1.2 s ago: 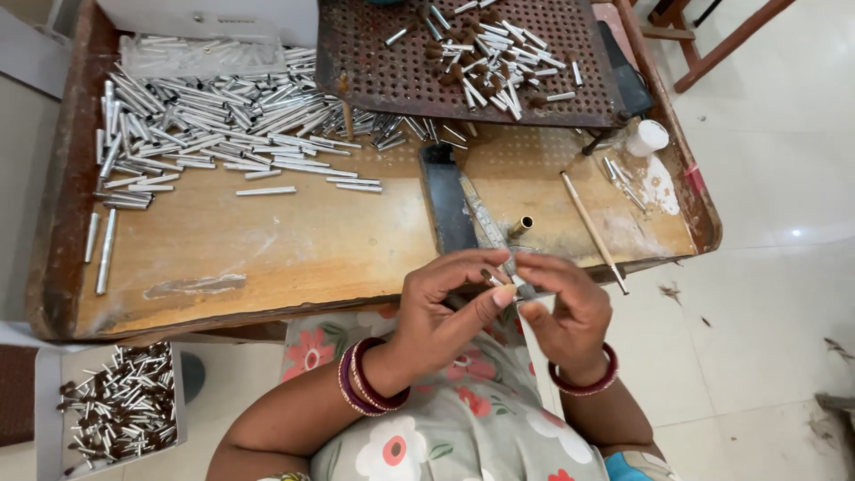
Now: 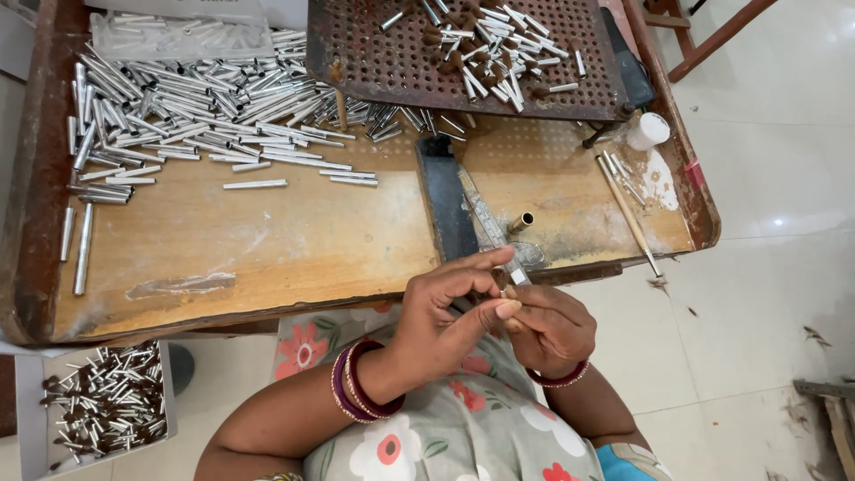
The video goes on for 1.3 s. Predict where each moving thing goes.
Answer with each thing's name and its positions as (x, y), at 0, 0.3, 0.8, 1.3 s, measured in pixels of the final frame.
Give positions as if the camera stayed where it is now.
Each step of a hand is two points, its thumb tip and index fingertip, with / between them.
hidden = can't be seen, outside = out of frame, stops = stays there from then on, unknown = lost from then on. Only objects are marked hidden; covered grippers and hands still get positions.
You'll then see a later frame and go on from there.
small metal ferrule with brown bristles: (506, 291) (519, 300) (530, 302) (532, 314)
left hand: (508, 307)/(502, 304) (518, 314)/(510, 305) (491, 339)/(478, 319) (498, 336)/(494, 324)
right hand: (503, 311)/(511, 303) (522, 317)/(538, 307) (542, 316)/(539, 306) (535, 326)/(552, 317)

